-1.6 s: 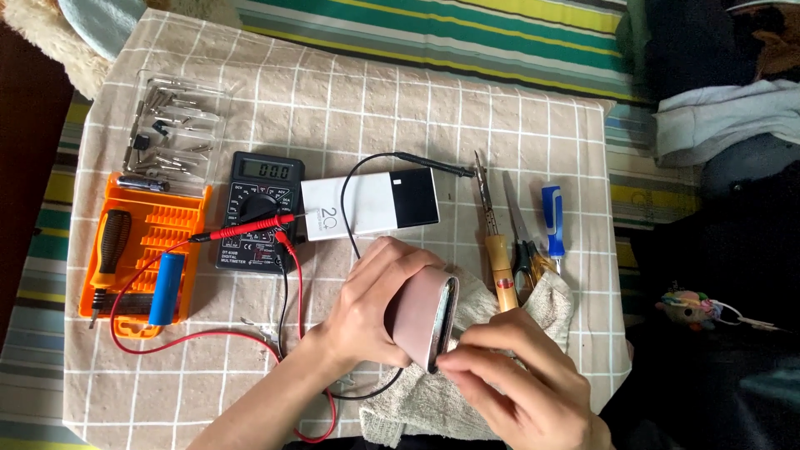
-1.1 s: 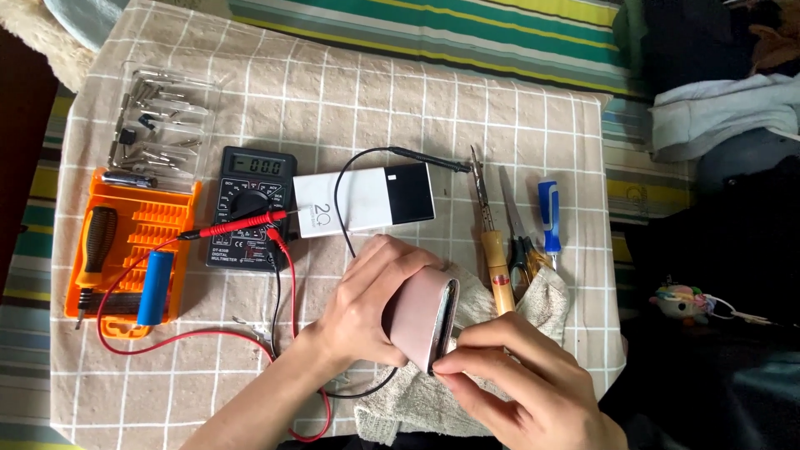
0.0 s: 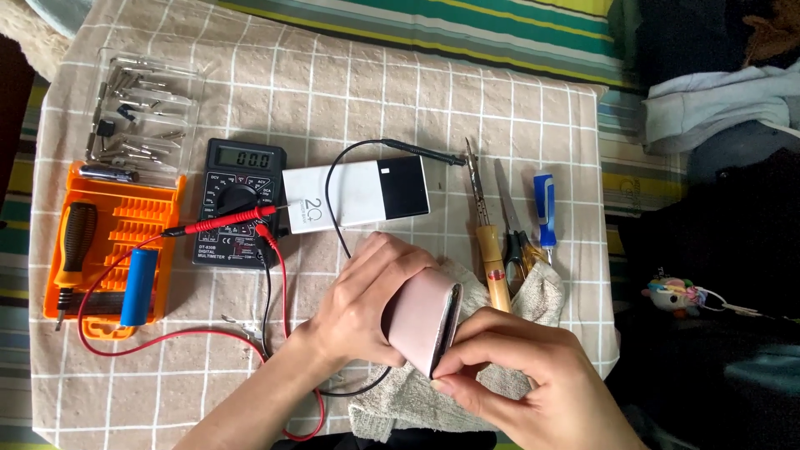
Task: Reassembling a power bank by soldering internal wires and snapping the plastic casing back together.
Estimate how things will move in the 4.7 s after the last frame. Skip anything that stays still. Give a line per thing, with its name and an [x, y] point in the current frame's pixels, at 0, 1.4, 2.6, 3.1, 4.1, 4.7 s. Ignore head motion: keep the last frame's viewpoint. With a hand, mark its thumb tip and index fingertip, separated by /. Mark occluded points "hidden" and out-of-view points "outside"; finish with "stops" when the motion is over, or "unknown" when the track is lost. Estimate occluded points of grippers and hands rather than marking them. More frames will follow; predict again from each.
pink power bank: [424, 321] [423, 320] [417, 320] [423, 324] [420, 321] [376, 252]
blue and grey screwdriver: [546, 221] [546, 221] [546, 221] [546, 221] [546, 221] [555, 197]
left hand: [436, 331]/[432, 264] [436, 330]/[430, 265] [436, 337]/[426, 264] [443, 340]/[432, 269] [434, 329]/[430, 266] [403, 271]/[424, 230]
right hand: [436, 383]/[438, 376] [437, 392]/[437, 380] [437, 394]/[443, 371] [429, 394]/[461, 376] [434, 384]/[450, 365] [550, 210]/[555, 194]

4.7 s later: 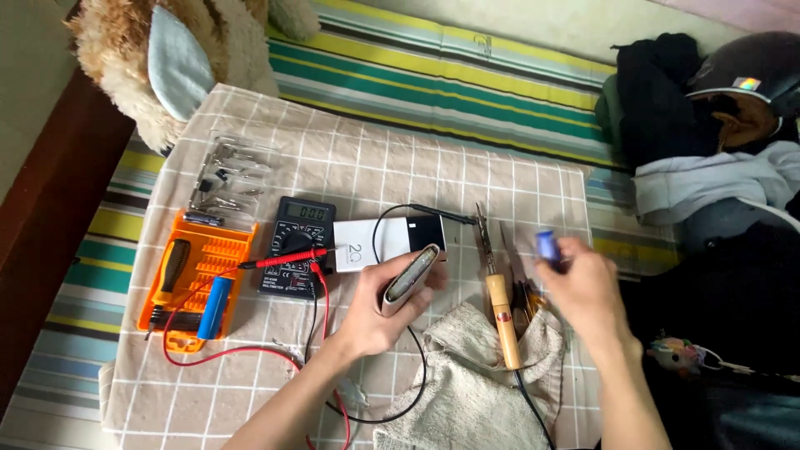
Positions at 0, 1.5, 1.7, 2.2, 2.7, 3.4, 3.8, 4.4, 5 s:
pink power bank: [408, 280] [437, 282] [444, 288] [446, 291] [446, 291] [445, 290] [451, 294] [439, 281] [439, 280]
blue and grey screwdriver: [549, 250] [527, 334] [634, 305] [585, 287] [572, 289] [536, 310] [535, 307] [548, 306] [502, 283]
left hand: [427, 295]/[444, 265] [455, 293]/[475, 261] [451, 301]/[478, 261] [449, 308]/[478, 262] [447, 309]/[477, 262] [448, 311]/[475, 259] [458, 319]/[481, 262] [443, 302]/[471, 259] [444, 300]/[470, 258]
right hand: [544, 260]/[549, 248] [512, 333]/[506, 341] [701, 305]/[634, 321] [684, 282]/[585, 294] [672, 285]/[572, 297] [591, 346]/[597, 285] [514, 339]/[571, 256] [486, 339]/[607, 241] [467, 314]/[507, 244]

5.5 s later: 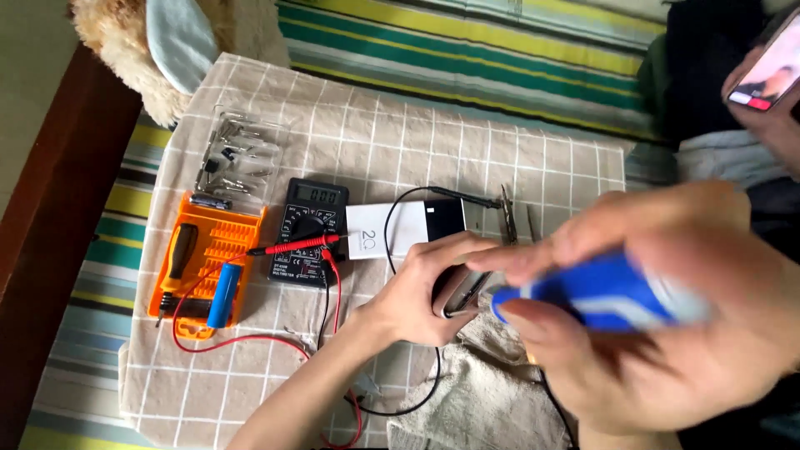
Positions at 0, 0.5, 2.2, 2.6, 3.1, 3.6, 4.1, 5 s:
blue and grey screwdriver: [581, 295] [721, 384] [751, 357] [680, 231] [654, 242] [639, 253] [644, 252] [613, 245]
left hand: [471, 306]/[502, 257] [460, 298]/[496, 255] [483, 310]/[494, 259] [473, 298]/[491, 255] [471, 304]/[491, 256] [462, 304]/[488, 258] [464, 305]/[487, 258] [462, 301]/[474, 276]
right hand: [529, 295]/[666, 209] [798, 69]/[775, 62] outside outside/[682, 250] [790, 166]/[638, 253] [766, 186]/[620, 273] [780, 189]/[627, 274] [720, 180]/[563, 266]

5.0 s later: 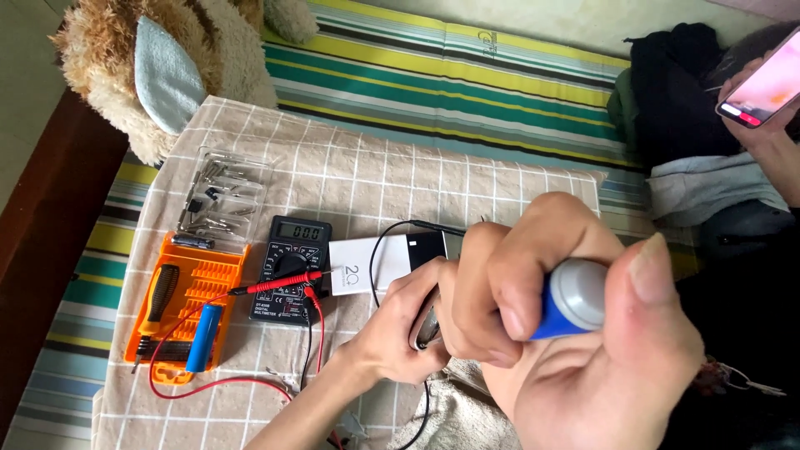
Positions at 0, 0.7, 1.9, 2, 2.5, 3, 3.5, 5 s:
pink power bank: [426, 320] [424, 322] [437, 307] [435, 307] [436, 310] [437, 307] hidden hidden
blue and grey screwdriver: [556, 304] [558, 308] [596, 316] [590, 314] [585, 324] [589, 314] [520, 386] [502, 369]
left hand: [442, 335]/[452, 310] [444, 336]/[450, 310] [445, 337]/[466, 284] [446, 335]/[465, 284] [442, 338]/[463, 286] [446, 335]/[466, 283] [466, 340]/[469, 280] [468, 340]/[478, 297]
right hand: [639, 251]/[517, 319] [638, 260]/[519, 325] [701, 272]/[567, 330] [672, 281]/[553, 332] [685, 273]/[564, 327] [676, 268]/[554, 326] [624, 341]/[480, 386] [608, 358]/[511, 412]

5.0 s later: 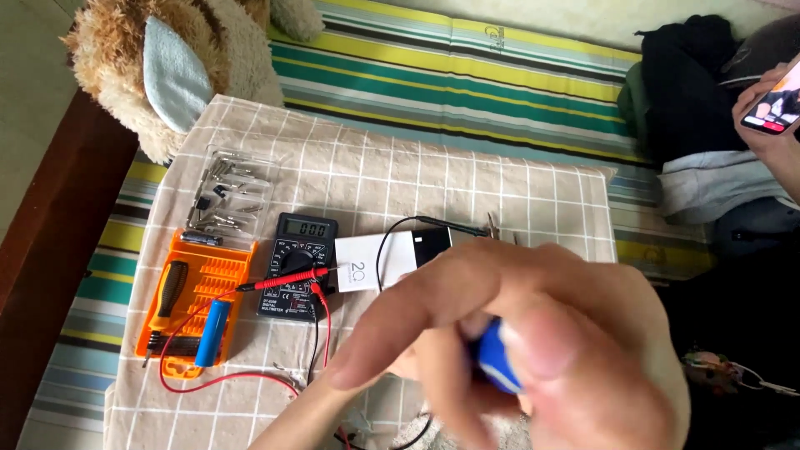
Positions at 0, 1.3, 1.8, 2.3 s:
left hand: [471, 334]/[482, 292] [455, 344]/[467, 282] [445, 336]/[459, 285] [453, 327]/[458, 298]
right hand: [601, 339]/[508, 398] [614, 303]/[548, 395] unknown

